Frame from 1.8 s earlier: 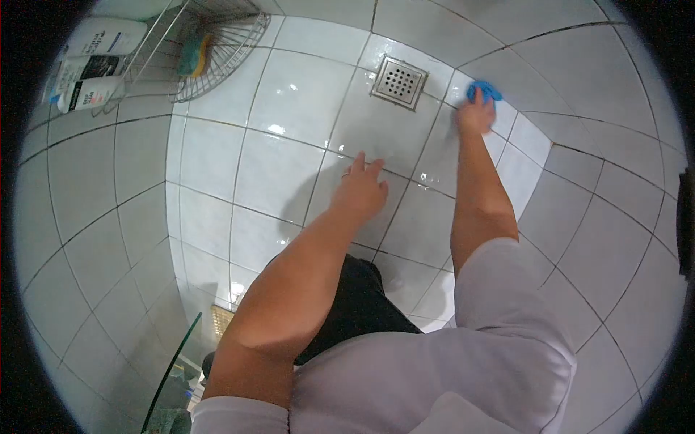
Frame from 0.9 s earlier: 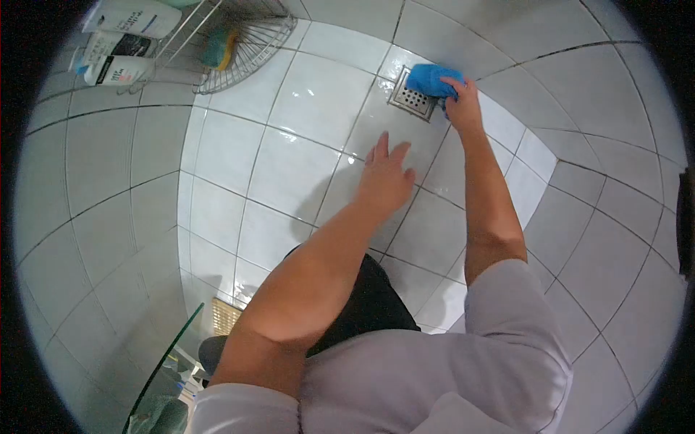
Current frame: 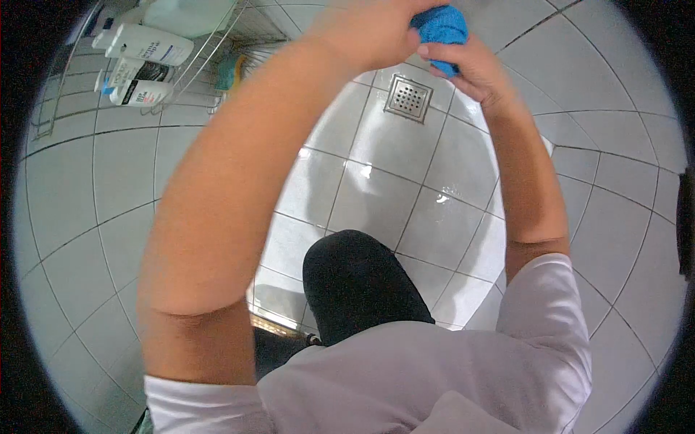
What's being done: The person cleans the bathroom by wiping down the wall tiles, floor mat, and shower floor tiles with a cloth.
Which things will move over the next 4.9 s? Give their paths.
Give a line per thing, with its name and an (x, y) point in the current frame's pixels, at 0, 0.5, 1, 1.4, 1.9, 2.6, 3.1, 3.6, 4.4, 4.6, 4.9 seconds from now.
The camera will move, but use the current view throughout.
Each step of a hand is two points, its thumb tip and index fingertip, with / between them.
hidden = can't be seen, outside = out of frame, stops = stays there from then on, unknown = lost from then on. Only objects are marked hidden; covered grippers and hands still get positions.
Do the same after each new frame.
blue cleaning cloth: (443, 34) (432, 45) (423, 54) (417, 61) (413, 61) (423, 57) (498, 155) (475, 244) (499, 265) (520, 172) (424, 282)
left hand: (423, 21)/outside (431, 35)/(435, 18) (406, 44)/(404, 44) (411, 58)/(410, 48) (414, 67)/(412, 63) (426, 72)/(429, 68) (405, 85)/(397, 50) (396, 158)/(389, 140) (403, 174)/(395, 152) (394, 169)/(391, 148) (387, 163)/(381, 142)
right hand: (422, 47)/(421, 27) (418, 65)/(413, 52) (400, 62)/(399, 47) (411, 50)/(411, 43) (410, 55)/(411, 51) (419, 52)/(424, 49) (487, 151)/(509, 141) (449, 223)/(461, 221) (490, 240)/(497, 247) (496, 191)/(507, 176) (418, 294)/(420, 278)

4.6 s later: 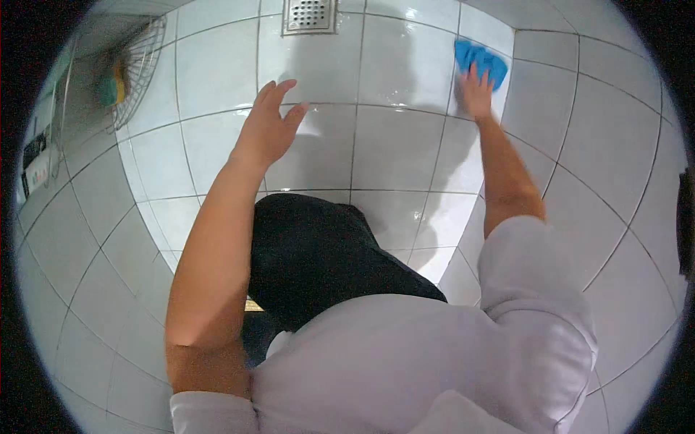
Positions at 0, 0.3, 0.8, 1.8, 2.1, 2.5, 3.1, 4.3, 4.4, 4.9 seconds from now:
blue cleaning cloth: (480, 63) (397, 211) (403, 179) (375, 68) (327, 102) (214, 148) (177, 94) (366, 126) (288, 136) (292, 189)
left hand: (301, 101)/(291, 77) (287, 97)/(273, 74) (262, 113)/(244, 89) (204, 146)/(192, 136) (203, 150)/(193, 141) (207, 165)/(197, 155) (196, 206)/(185, 201) (244, 248)/(230, 233) (243, 250)/(228, 235) (238, 256)/(223, 239)
right hand: (455, 90)/(464, 71) (395, 227)/(391, 208) (404, 210)/(399, 187) (371, 96)/(363, 72) (347, 72)/(337, 63) (240, 170)/(224, 164) (185, 139)/(173, 126) (359, 103)/(364, 85) (289, 126)/(292, 110) (293, 172)/(294, 141)

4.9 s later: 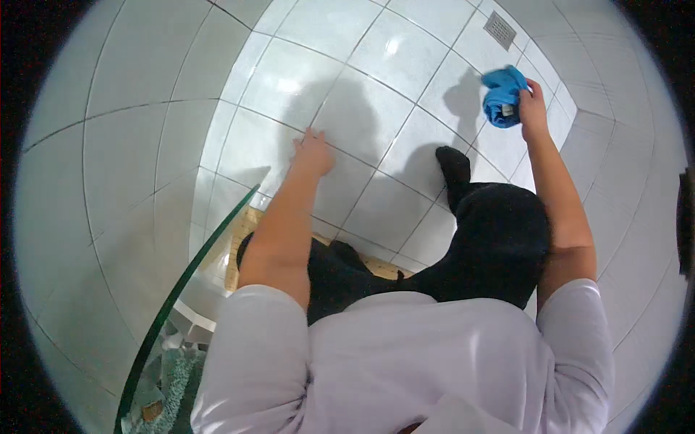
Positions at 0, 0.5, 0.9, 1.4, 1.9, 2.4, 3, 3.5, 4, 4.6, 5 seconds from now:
blue cleaning cloth: (504, 97) (552, 201) (436, 142) (432, 138) (447, 181) (473, 257) (449, 151) (524, 185) (496, 249) (449, 94) (467, 154)
left hand: (330, 150)/(322, 126) (321, 171)/(330, 142) (319, 170)/(325, 138) (382, 183)/(382, 147) (373, 188)/(389, 159) (380, 190)/(400, 163) (386, 187)/(400, 160) (385, 191)/(393, 164) (391, 191)/(404, 165) (381, 197)/(384, 166) (357, 182)/(359, 153)
right hand: (521, 87)/(520, 76) (573, 183)/(581, 168) (478, 169)/(490, 154) (425, 156)/(421, 138) (433, 200)/(433, 182) (474, 246)/(484, 249) (435, 170)/(436, 154) (513, 182)/(524, 178) (482, 227)/(488, 230) (439, 113)/(437, 94) (454, 173)/(457, 153)

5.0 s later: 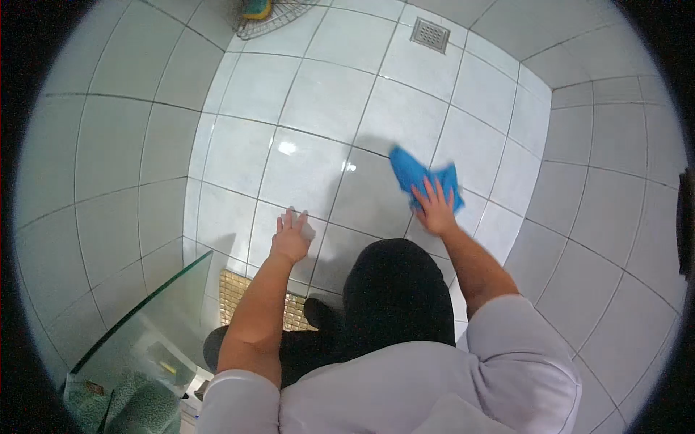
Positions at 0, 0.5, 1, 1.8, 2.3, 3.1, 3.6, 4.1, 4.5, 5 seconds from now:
blue cleaning cloth: (427, 182) (476, 210) (420, 78) (336, 44) (493, 43) (466, 8) outside (336, 2) outside (373, 11)
left hand: (308, 238)/(305, 208) (314, 228)/(309, 202) (292, 198)/(281, 170) (317, 163)/(302, 135) (310, 147)/(297, 140) (321, 124)/(316, 112) (305, 158)/(300, 148) (310, 170)/(302, 162) (306, 162)/(299, 155) (308, 163)/(300, 154)
right hand: (416, 208)/(413, 185) (487, 202)/(479, 188) (432, 89)/(422, 61) (333, 64)/(323, 58) (516, 44)/(506, 38) (492, 9)/outside outside (338, 20)/(332, 9) outside (390, 6)/(389, 2)

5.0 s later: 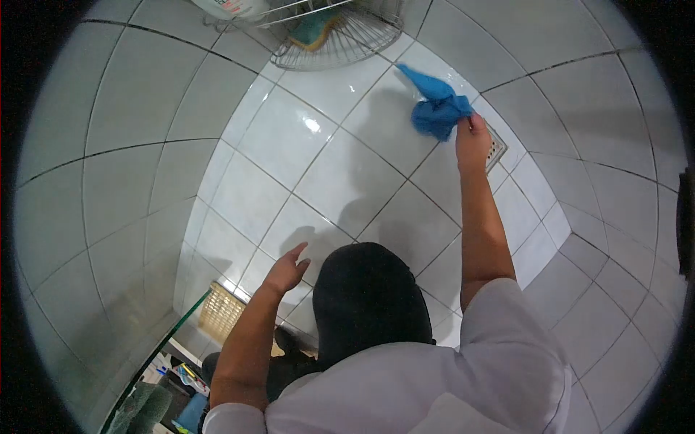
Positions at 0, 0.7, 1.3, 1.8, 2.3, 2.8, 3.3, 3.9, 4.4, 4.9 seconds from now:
blue cleaning cloth: (439, 107) (466, 96) (450, 159) (511, 159) (523, 166) (530, 197) (528, 165) (544, 234) (379, 146) (424, 251)
left hand: (308, 257)/(304, 238) (307, 243)/(304, 226) (326, 233)/(324, 212) (320, 249)/(317, 231) (336, 248)/(335, 230) (334, 246)/(334, 226) (316, 246)/(315, 224) (314, 242)/(311, 223) (308, 258)/(308, 238) (216, 416)/(219, 406)
right hand: (459, 112)/(462, 104) (457, 111)/(458, 93) (453, 181)/(441, 171) (493, 152)/(505, 139) (505, 150)/(522, 146) (538, 203)/(544, 190) (508, 160)/(524, 159) (532, 246)/(541, 241) (385, 171)/(373, 153) (448, 260)/(433, 242)

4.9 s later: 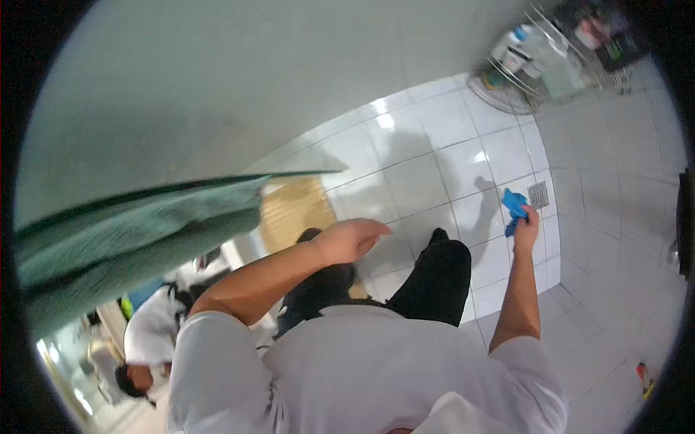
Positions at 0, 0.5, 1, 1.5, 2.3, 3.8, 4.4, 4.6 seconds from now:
blue cleaning cloth: (515, 208) (555, 247) (472, 242) (229, 349) (123, 386) (235, 370) hidden hidden
left hand: (375, 238)/(388, 229) (260, 372)/(264, 353) (235, 416)/(233, 401) outside/(204, 430) (113, 390)/(119, 359) (203, 389)/(197, 372) outside/(231, 427) outside/(230, 426)
right hand: (522, 218)/(522, 204) (570, 255)/(571, 235) (492, 244)/(463, 217) (233, 355)/(219, 339) (118, 379)/(114, 379) (214, 383)/(229, 325) unknown

